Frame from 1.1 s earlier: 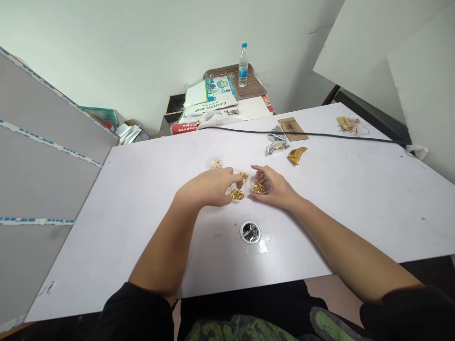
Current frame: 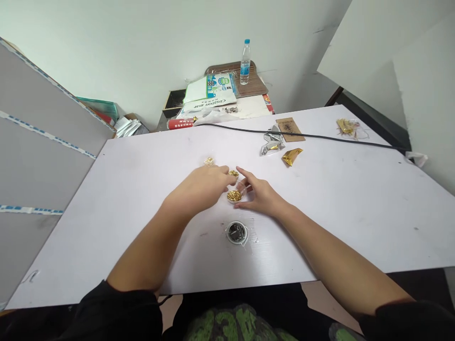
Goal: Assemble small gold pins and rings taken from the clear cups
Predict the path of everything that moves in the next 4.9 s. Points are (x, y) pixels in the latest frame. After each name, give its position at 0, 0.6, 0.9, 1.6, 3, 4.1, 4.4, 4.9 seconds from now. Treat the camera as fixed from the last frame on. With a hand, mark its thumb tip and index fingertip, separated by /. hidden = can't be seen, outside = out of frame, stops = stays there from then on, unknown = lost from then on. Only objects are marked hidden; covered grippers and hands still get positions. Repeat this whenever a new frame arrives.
clear cup of chunky gold pieces: (234, 196) (243, 189) (250, 180) hidden hidden (244, 196) (238, 201) (226, 205)
clear cup of gold pins: (234, 174) (234, 174) (234, 174) (232, 182) hidden (226, 198) (213, 200) (213, 200)
left hand: (224, 188)/(229, 189) (208, 177)/(212, 179) (210, 178)/(217, 181) (211, 179)/(214, 183) unknown
right hand: (236, 206)/(235, 167) (249, 196)/(243, 165) (252, 188)/(252, 158) (238, 184)/(237, 180) (241, 201)/(240, 164) (246, 205)/(241, 185) (238, 214)/(234, 191) (230, 224)/(225, 188)

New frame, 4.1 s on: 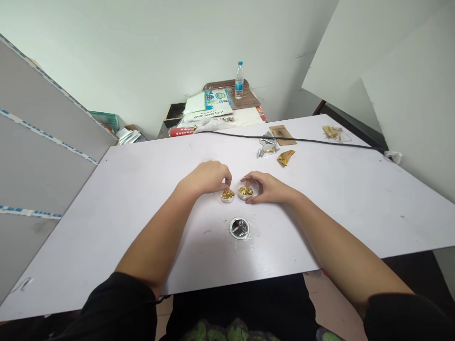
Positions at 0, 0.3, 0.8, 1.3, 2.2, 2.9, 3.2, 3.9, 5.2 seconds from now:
clear cup of chunky gold pieces: (245, 192) (240, 197) (228, 200) stops
clear cup of gold pins: (227, 196) (215, 199) stops
left hand: (225, 187)/(226, 189) (223, 191)/(223, 193) (202, 213)/(203, 216) (182, 194)/(183, 196) (195, 208)/(200, 219) (209, 214)/(206, 227) (209, 214)/(207, 227) (212, 214)/(210, 226) (213, 213)/(213, 221)
right hand: (248, 201)/(242, 183) (240, 209)/(236, 188) (233, 218)/(227, 185) (236, 206)/(232, 205) (207, 206)/(213, 217) (211, 205)/(216, 231) (211, 204)/(217, 230) (212, 203)/(220, 224) (206, 202)/(218, 220)

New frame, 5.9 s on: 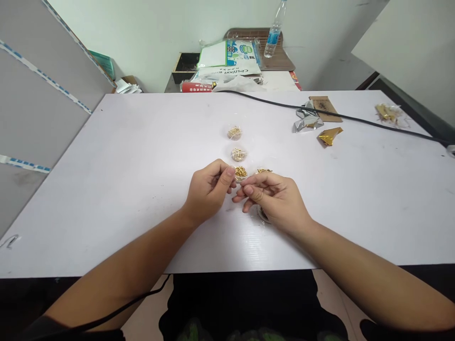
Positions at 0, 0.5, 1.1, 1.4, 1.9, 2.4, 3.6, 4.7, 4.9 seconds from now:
left hand: (234, 168)/(232, 183) (236, 171)/(233, 186) (247, 183)/(243, 199) (247, 180)/(243, 198) (247, 178)/(239, 196) stops
right hand: (242, 188)/(241, 186) (243, 190)/(244, 188) (249, 184)/(245, 177) (247, 186)/(249, 185) (250, 182)/(249, 180) (250, 182)/(248, 181) (248, 182)/(248, 182) (245, 182)/(246, 178) (245, 182)/(247, 178)

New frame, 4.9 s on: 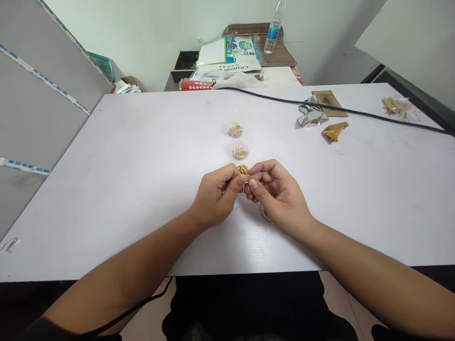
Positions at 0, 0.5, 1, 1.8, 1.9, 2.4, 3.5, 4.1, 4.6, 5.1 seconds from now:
small gold pin: (247, 182) (248, 182) (249, 184) (253, 191) (251, 191) (253, 197) stops
left hand: (248, 177)/(243, 192) (250, 181)/(243, 194) (249, 185)/(243, 196) (252, 182)/(243, 198) (253, 184)/(243, 198) (254, 189)/(244, 205) (253, 195)/(246, 203) (244, 194)/(239, 202) (243, 197)/(241, 204) (246, 198)/(246, 206)
right hand: (247, 179)/(249, 176) (247, 181)/(252, 181) (246, 182)/(250, 183) (252, 191)/(248, 209) (253, 193)/(247, 210) (252, 198)/(250, 217) (252, 194)/(250, 214) (253, 192)/(251, 208) (250, 193)/(252, 211) (252, 194)/(253, 213)

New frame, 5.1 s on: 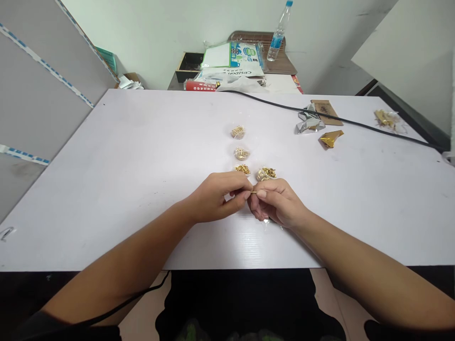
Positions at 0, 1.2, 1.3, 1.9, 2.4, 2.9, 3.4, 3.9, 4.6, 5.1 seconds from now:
small gold pin: (254, 192) (329, 133) (318, 138) (291, 148) stops
left hand: (248, 195)/(248, 202) (254, 155)/(249, 158) (248, 151)/(246, 155) (241, 169)/(243, 171) (240, 166)/(242, 170) (243, 168)/(244, 171) (252, 157)/(247, 158) (240, 147)/(243, 148) (239, 145)/(239, 149) (249, 139)/(245, 139)
right hand: (254, 192)/(254, 210) (338, 132)/(329, 135) (323, 136)/(317, 138) (297, 152)/(288, 150) stops

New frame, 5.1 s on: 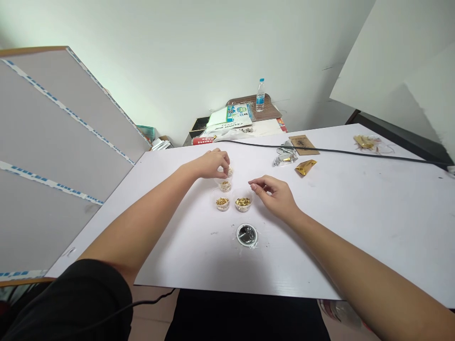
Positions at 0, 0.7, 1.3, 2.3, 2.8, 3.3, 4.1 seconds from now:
small gold pin: (250, 184) (235, 210) (228, 213) stops
left hand: (226, 177)/(225, 177) (219, 204)/(219, 209) (224, 209)/(227, 222) (227, 208)/(230, 218) (228, 210)/(230, 219) (229, 213)/(232, 220) (226, 211)/(224, 220)
right hand: (252, 185)/(248, 186) (236, 210)/(237, 211) (232, 211)/(234, 215) (233, 211)/(232, 216) (235, 213)/(233, 218) (235, 214)/(234, 220) (231, 213)/(231, 216)

